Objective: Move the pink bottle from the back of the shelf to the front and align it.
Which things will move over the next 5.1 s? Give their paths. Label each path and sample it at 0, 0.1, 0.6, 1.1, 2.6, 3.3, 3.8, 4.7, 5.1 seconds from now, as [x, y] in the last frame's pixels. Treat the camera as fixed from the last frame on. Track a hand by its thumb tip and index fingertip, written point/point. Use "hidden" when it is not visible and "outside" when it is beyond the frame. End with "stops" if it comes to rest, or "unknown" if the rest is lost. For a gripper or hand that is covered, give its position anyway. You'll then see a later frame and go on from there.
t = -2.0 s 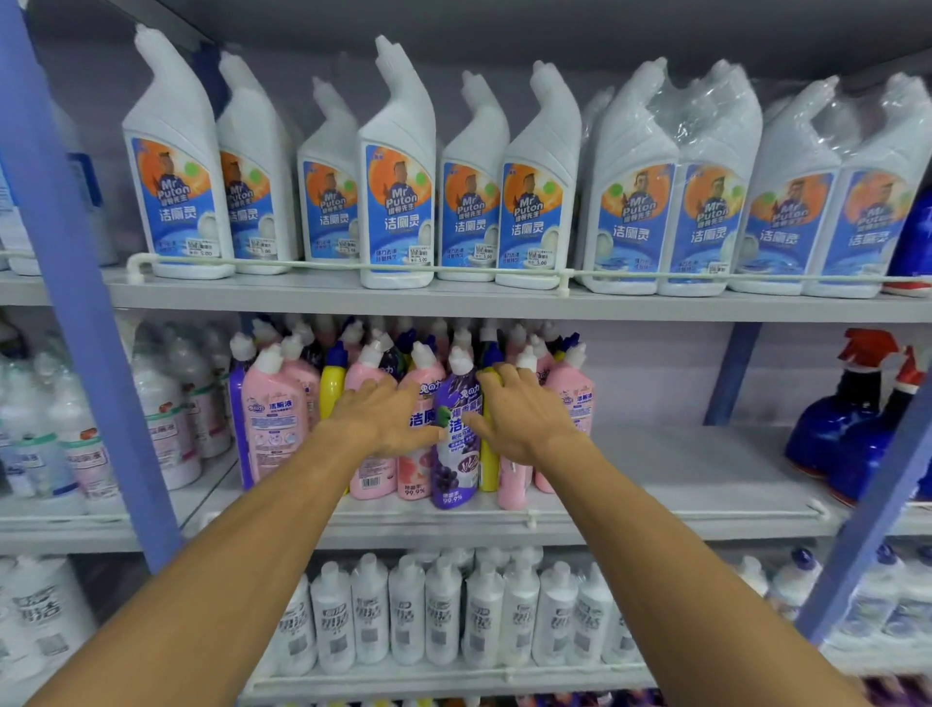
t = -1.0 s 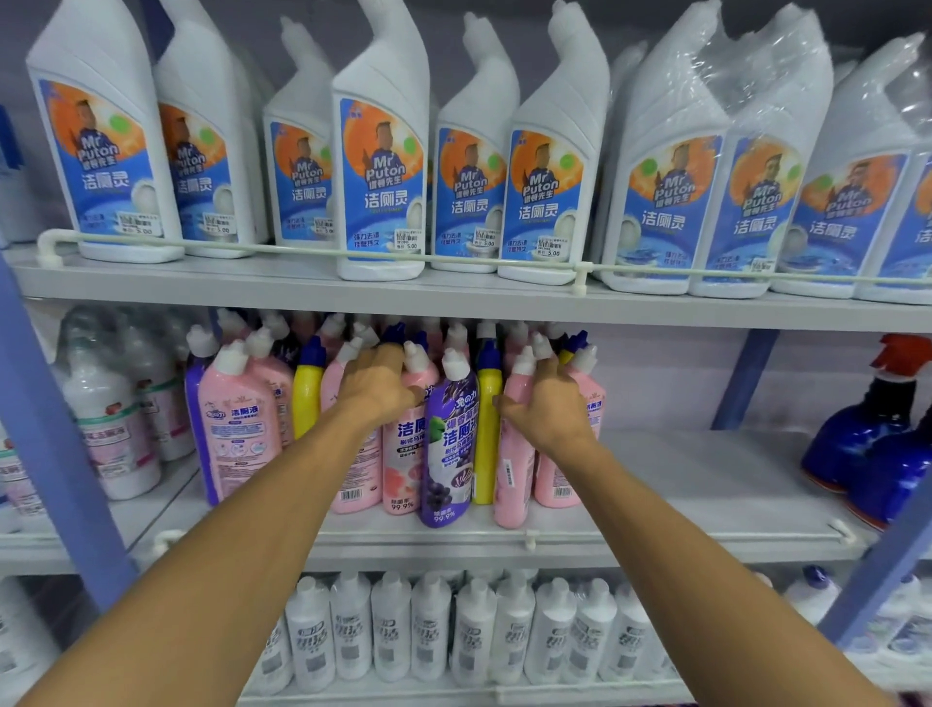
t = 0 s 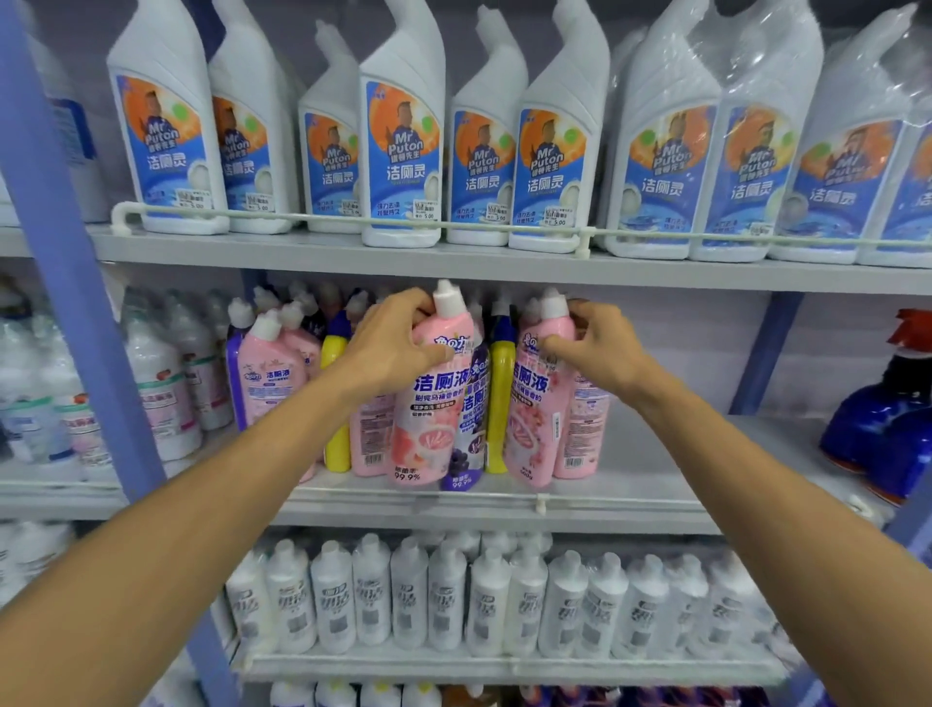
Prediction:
pink cleaner bottle: [433, 391] [455, 392] [667, 389] [719, 412] [684, 377] [690, 355] stops
pink cleaner bottle: [539, 394] [553, 393] [768, 391] [815, 405] [740, 374] [768, 329] stops
pink cleaner bottle: [271, 382] [271, 382] [271, 382] [271, 382] [271, 382] [271, 382] [271, 382] [286, 397] [391, 400]
pink cleaner bottle: [371, 423] [371, 423] [371, 423] [371, 423] [371, 423] [371, 423] [371, 423] [370, 397] [462, 401]
left hand: [457, 356]/[441, 320] [484, 359]/[470, 323] [678, 355]/[663, 325] [724, 394]/[702, 358] [689, 394]/[672, 377] [573, 431]/[561, 424] [288, 382]/[273, 385] [296, 389]/[268, 352] [421, 391]/[396, 344]
right hand: [542, 347]/[546, 334] [558, 346]/[561, 332] [733, 345]/[723, 328] [780, 388]/[770, 353] [731, 400]/[732, 386] [668, 413]/[656, 411] [386, 360]/[391, 348] [345, 359]/[379, 338] [458, 362]/[482, 343]

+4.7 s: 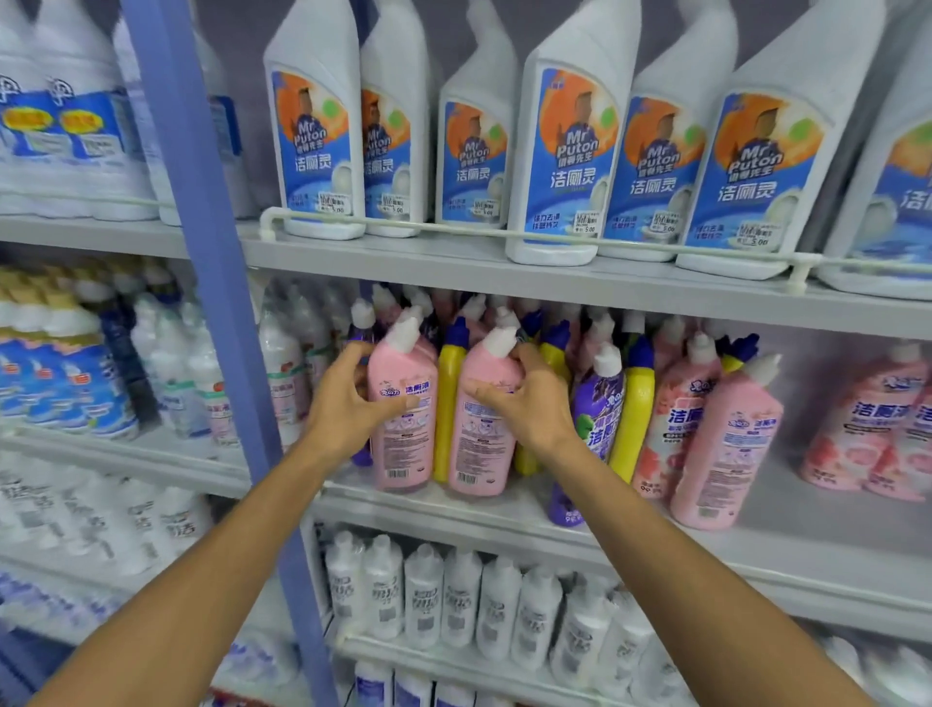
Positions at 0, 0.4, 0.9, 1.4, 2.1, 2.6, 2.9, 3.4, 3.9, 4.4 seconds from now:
pink cleaner bottle: [402, 408] [519, 433] [866, 466] [911, 478] [924, 480] [900, 477] [874, 466] [841, 435] [826, 431] [833, 428]
pink cleaner bottle: [485, 415] [604, 444] outside outside outside outside outside outside outside outside
left hand: [416, 406]/[390, 364] [561, 435]/[534, 375] [929, 468]/[889, 407] outside/[925, 416] outside outside outside/[909, 433] [921, 452]/[861, 409] [902, 456]/[853, 405] [920, 448]/[865, 403]
right hand: [470, 380]/[503, 356] [608, 406]/[634, 382] outside outside outside outside outside outside outside outside

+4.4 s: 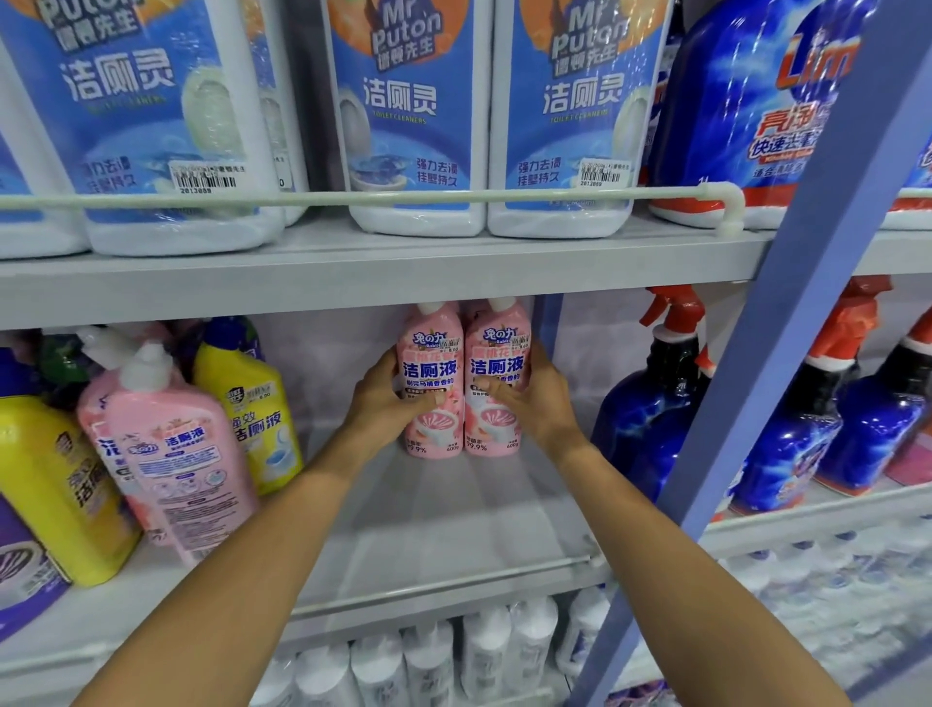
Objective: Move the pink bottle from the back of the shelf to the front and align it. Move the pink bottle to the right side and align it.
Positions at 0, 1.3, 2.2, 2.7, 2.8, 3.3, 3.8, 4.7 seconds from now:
pink cleaner bottle: [497, 379] [507, 356] stops
left hand: [447, 400]/[422, 356] outside outside outside outside outside outside outside
right hand: [477, 384]/[505, 348] outside outside outside outside outside outside outside

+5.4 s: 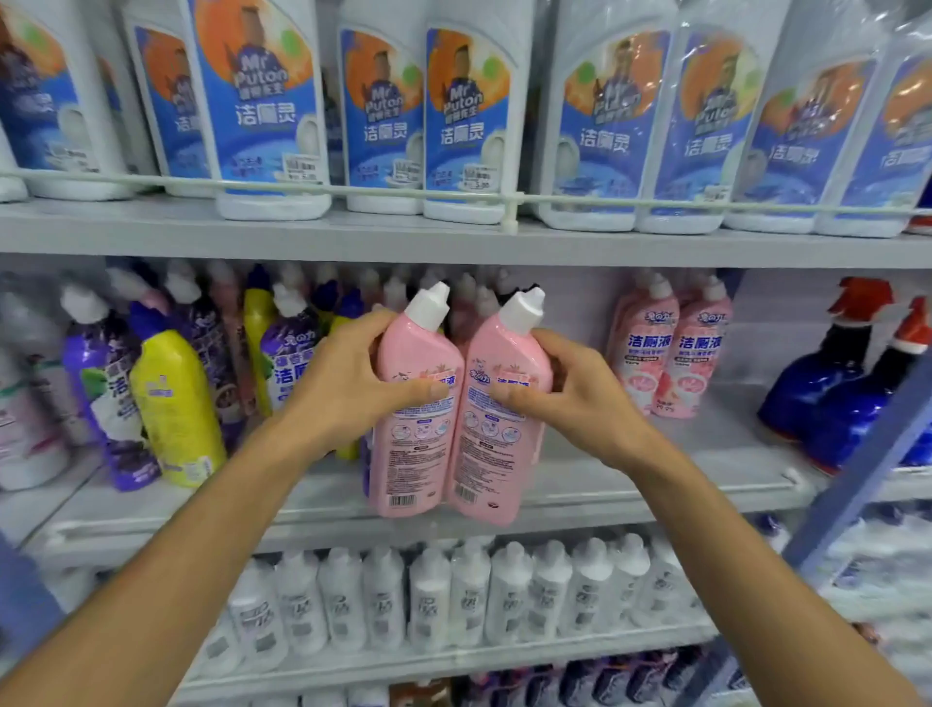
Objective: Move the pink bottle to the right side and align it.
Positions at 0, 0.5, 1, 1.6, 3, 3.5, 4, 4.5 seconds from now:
pink cleaner bottle: [415, 408] [659, 389] [670, 385] [687, 383] [667, 358] stops
pink cleaner bottle: [499, 413] [715, 384] [710, 390] [709, 395] [709, 361] [704, 361] stops
left hand: [463, 392]/[436, 345] [672, 372]/[636, 343] [665, 333]/[648, 319] [691, 346]/[671, 335] [685, 380]/[629, 350] [685, 392]/[641, 355] [684, 389]/[642, 352] [679, 383]/[650, 363]
right hand: [506, 392]/[515, 361] [718, 371]/[709, 341] [721, 341]/[709, 316] [716, 345]/[708, 325] [696, 375]/[720, 353] [697, 374]/[705, 341] stops

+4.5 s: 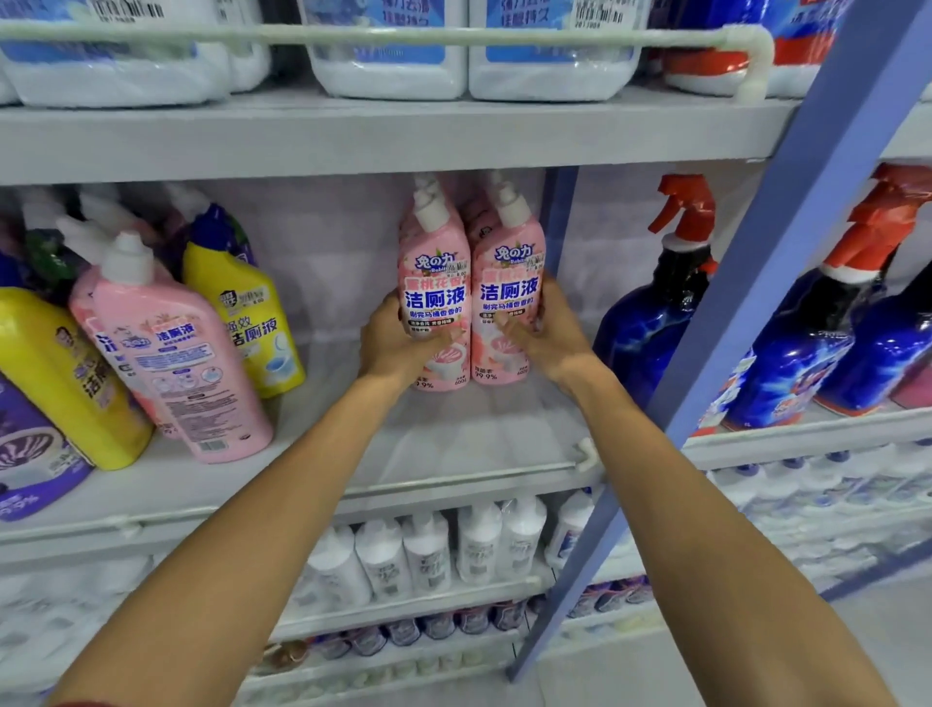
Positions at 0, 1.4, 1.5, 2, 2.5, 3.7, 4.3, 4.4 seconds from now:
pink cleaner bottle: [435, 299] [409, 298] [409, 298] [409, 298] [409, 298] [409, 298] [409, 298] hidden
pink cleaner bottle: [109, 338] [127, 352] [134, 350] [189, 366] [296, 369] [325, 363] [420, 345] [436, 343]
pink cleaner bottle: [172, 357] [207, 370] [229, 370] [347, 362] [390, 360] [400, 369] [503, 345] [518, 337]
left hand: [461, 335]/[431, 308] [128, 307]/[110, 271] [142, 309]/[118, 274] [198, 331]/[180, 284] [304, 334]/[294, 293] [327, 368]/[317, 330] [425, 354]/[399, 316] [440, 361]/[413, 321]
right hand: [496, 321]/[520, 280] [159, 347]/[191, 289] [193, 346]/[224, 289] [327, 336]/[347, 294] [372, 288]/[390, 253] [348, 336]/[429, 277] [481, 346]/[530, 304] [499, 357]/[539, 314]

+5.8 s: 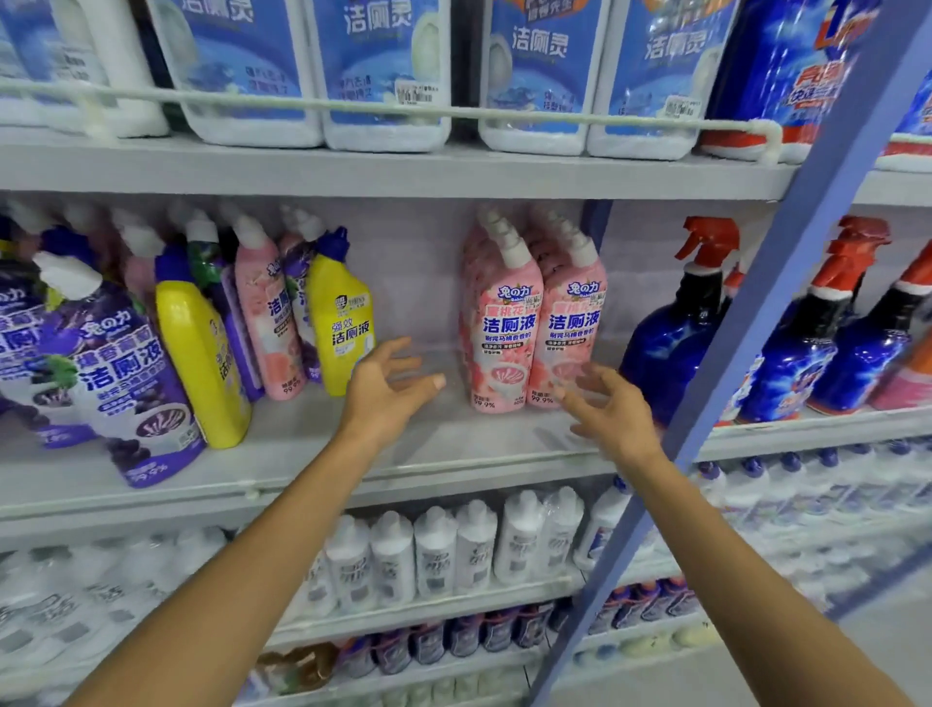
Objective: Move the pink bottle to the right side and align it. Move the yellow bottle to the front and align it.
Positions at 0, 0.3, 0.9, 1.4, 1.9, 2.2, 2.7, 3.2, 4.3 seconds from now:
yellow bottle with blue cap: [201, 354] [201, 354] [197, 357] [213, 363] [188, 389] [66, 382] outside outside outside
yellow bottle with blue cap: [341, 318] [341, 318] [334, 319] [315, 339] [260, 361] [147, 368] outside outside outside
left hand: [445, 381]/[410, 343] [331, 396]/[300, 355] [197, 327]/[151, 288] [216, 325]/[182, 301] [171, 366]/[151, 322] [29, 354]/[8, 308] outside outside outside
right hand: [553, 391]/[574, 366] [416, 389]/[436, 359] [312, 310]/[345, 278] [284, 329]/[320, 303] [233, 366]/[257, 319] [123, 373]/[168, 311] outside outside outside/[0, 341]

